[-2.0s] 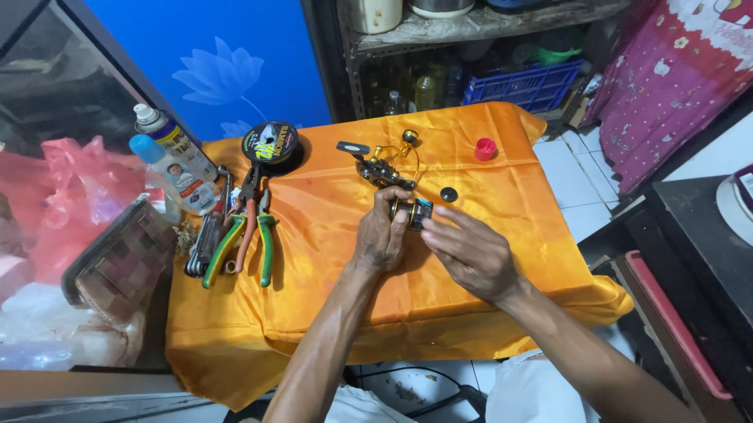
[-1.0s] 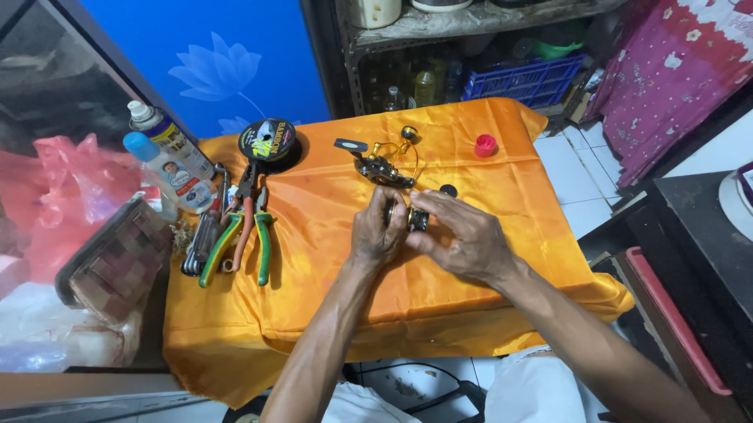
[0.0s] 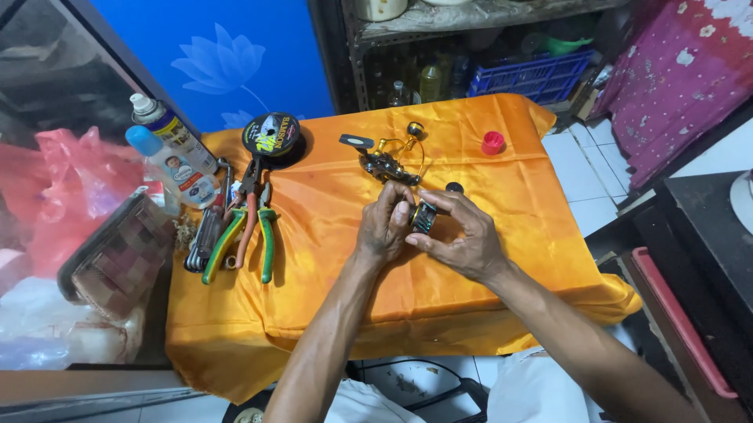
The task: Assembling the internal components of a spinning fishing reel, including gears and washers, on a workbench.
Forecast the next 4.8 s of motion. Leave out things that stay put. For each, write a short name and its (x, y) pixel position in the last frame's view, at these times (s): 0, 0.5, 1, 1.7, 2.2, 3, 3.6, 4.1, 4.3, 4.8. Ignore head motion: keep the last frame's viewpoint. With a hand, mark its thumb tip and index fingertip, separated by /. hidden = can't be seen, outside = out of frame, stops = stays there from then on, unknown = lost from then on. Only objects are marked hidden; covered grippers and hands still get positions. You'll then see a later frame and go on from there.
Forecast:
small wad of whitish tissue: hidden hidden hidden (452, 201) (458, 199) (417, 212) (418, 215) (417, 201) (417, 214) (415, 248)
left hand: (402, 204)/(411, 202) (404, 204)/(409, 202) (409, 205)/(411, 203) (399, 211)/(404, 201) (405, 213)/(405, 201) (404, 214)/(405, 203) (400, 210)/(406, 203) (396, 201)/(403, 209) stops
right hand: (409, 239)/(421, 193) (430, 224)/(418, 212) (436, 225)/(427, 221) (460, 207)/(453, 197) (465, 205)/(459, 193) (425, 221)/(419, 213) (431, 223)/(421, 219) (427, 207)/(422, 201) (421, 215)/(412, 210) (428, 262)/(419, 259)

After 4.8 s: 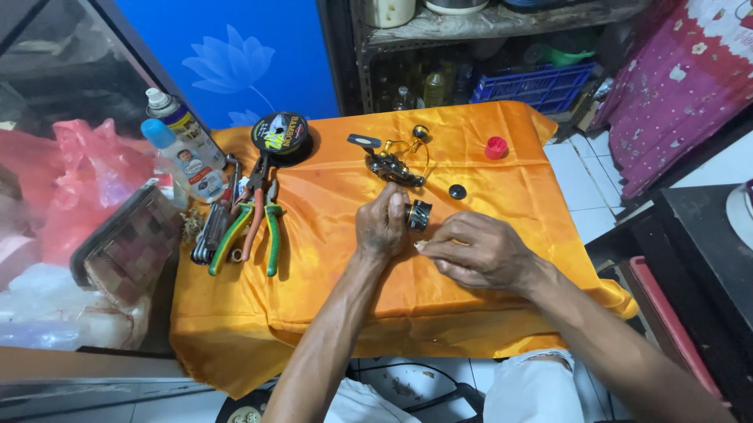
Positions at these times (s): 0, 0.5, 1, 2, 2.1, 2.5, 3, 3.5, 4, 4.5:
black, teal and gold reel spool: (418, 215) (421, 214) (408, 204) (414, 207) (411, 208) (408, 207) (392, 206) (394, 209) (395, 183) (399, 187)
small wad of whitish tissue: (420, 244) (441, 210) (425, 242) (408, 217) (411, 215) (424, 207) (416, 218) (374, 307) (430, 211) (419, 174)
left hand: (395, 197)/(405, 206) (404, 201)/(411, 199) (385, 191)/(397, 192) (395, 190)/(393, 211) (389, 188)/(391, 209) (389, 186)/(390, 208) (410, 197)/(399, 200) (418, 200)/(398, 199) (379, 178)/(379, 178) (388, 175)/(392, 183)
right hand: (433, 258)/(424, 255) (447, 219)/(443, 208) (433, 247)/(425, 238) (421, 227)/(412, 220) (417, 238)/(411, 231) (435, 216)/(429, 209) (424, 225)/(420, 216) (399, 318)/(379, 311) (442, 214)/(433, 204) (427, 185)/(422, 177)

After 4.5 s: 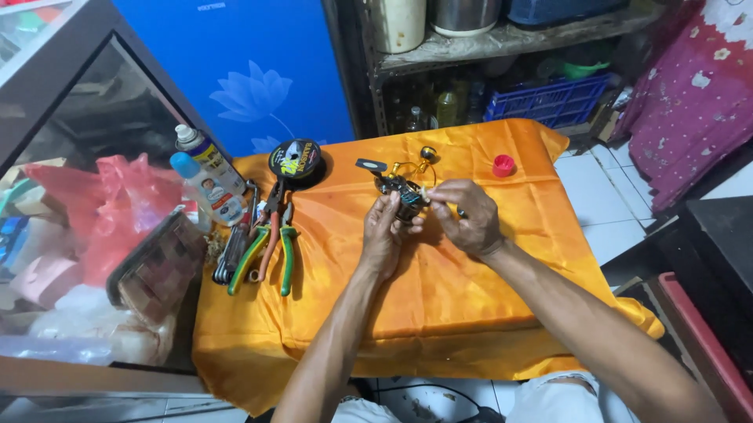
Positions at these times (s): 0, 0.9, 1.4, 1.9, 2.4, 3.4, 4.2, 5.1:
small wad of whitish tissue: (425, 194) (427, 194) hidden hidden hidden (428, 201) (447, 278) hidden
left hand: (397, 195)/(402, 202) (444, 211)/(437, 201) (437, 228)/(433, 218) (432, 223)/(430, 214) (424, 218)/(424, 200) (417, 219)/(420, 195) (418, 219)/(418, 198) (425, 217)/(422, 199)
right hand: (433, 204)/(427, 197) (428, 202)/(429, 194) (439, 194)/(430, 187) (436, 196)/(428, 189) (431, 204)/(424, 191) (430, 204)/(429, 199) (455, 277)/(445, 278) (465, 200)/(453, 194)

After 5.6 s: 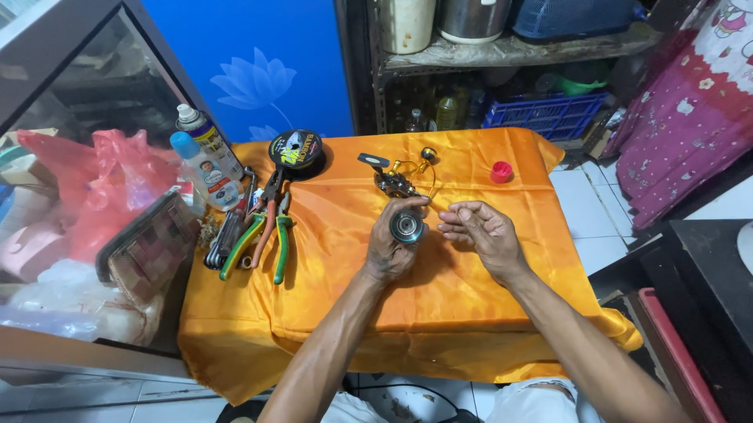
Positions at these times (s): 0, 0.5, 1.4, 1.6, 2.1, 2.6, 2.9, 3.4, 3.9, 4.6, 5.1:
small wad of whitish tissue: hidden hidden hidden hidden hidden hidden hidden hidden (423, 281) (419, 299) (412, 283)
left hand: (429, 224)/(426, 201) (428, 227)/(431, 204) (422, 224)/(427, 203) (422, 223)/(426, 202) (417, 217)/(417, 197) (421, 218)/(418, 199) (428, 223)/(424, 203) (428, 224)/(425, 204) (426, 221)/(422, 204) (417, 221)/(404, 199) (431, 235)/(416, 207)
right hand: (463, 211)/(453, 206) (465, 213)/(460, 210) (423, 225)/(418, 213) (422, 225)/(416, 213) (424, 250)/(427, 248) (449, 324)/(453, 315) (451, 288)/(427, 296) (446, 272)/(435, 269) (424, 283)/(412, 243) (414, 305)/(405, 290) (410, 287)/(398, 257)

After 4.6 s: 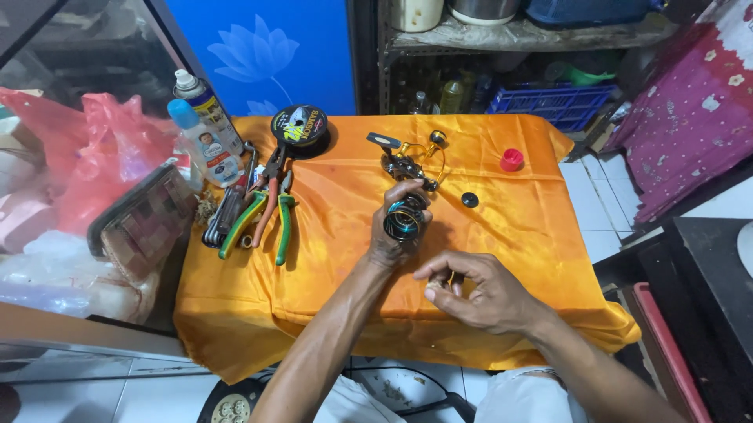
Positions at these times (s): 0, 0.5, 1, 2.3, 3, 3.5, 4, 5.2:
black, teal and gold reel spool: (404, 221) (415, 217) (424, 208) (428, 215) (437, 206) (432, 209) (420, 193) (437, 205)
small wad of whitish tissue: (431, 288) (422, 271) hidden hidden hidden hidden hidden (445, 186)
left hand: (429, 207)/(416, 183) (443, 222)/(428, 192) (436, 217)/(435, 176) (437, 224)/(440, 181) (436, 223)/(432, 177) (441, 225)/(432, 197) (428, 207)/(423, 207) (447, 213)/(444, 191)
right hand: (425, 293)/(416, 278) (420, 275)/(408, 243) (443, 224)/(438, 205) (438, 212)/(436, 205) (447, 232)/(443, 222) (444, 222)/(446, 215) (441, 196)/(441, 188) (451, 187)/(449, 180)

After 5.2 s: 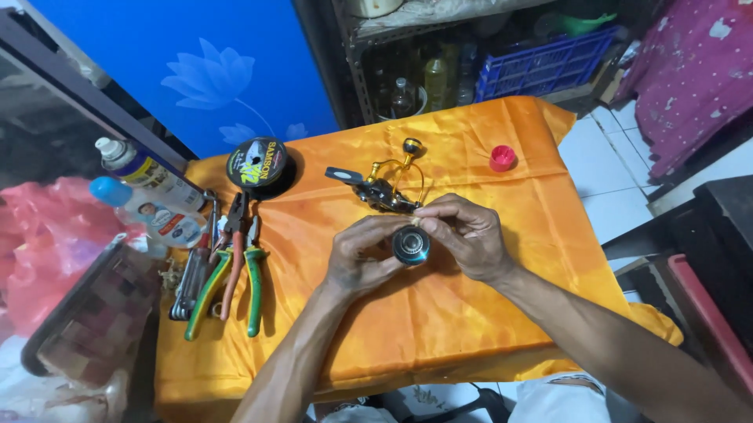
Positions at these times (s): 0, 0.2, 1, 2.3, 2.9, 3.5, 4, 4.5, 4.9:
black, teal and gold reel spool: (409, 244) (410, 245) (399, 246) (431, 209) (422, 176) (430, 171) (433, 176) (412, 199) (403, 202)
small wad of whitish tissue: (415, 220) (416, 222) (437, 209) hidden hidden hidden hidden hidden hidden
left hand: (423, 252)/(414, 228) (423, 253)/(414, 229) (409, 260)/(397, 239) (402, 248)/(321, 188) (396, 220)/(324, 169) (381, 183)/(359, 173) (375, 193)/(364, 188) (379, 202)/(370, 188) (373, 203)/(372, 187)
right hand: (422, 219)/(419, 211) (424, 221)/(415, 214) (443, 205)/(433, 204) (443, 183)/(430, 214) (435, 153)/(428, 144) (446, 149)/(433, 143) (443, 166)/(439, 144) (400, 216)/(407, 174) (387, 220)/(390, 184)

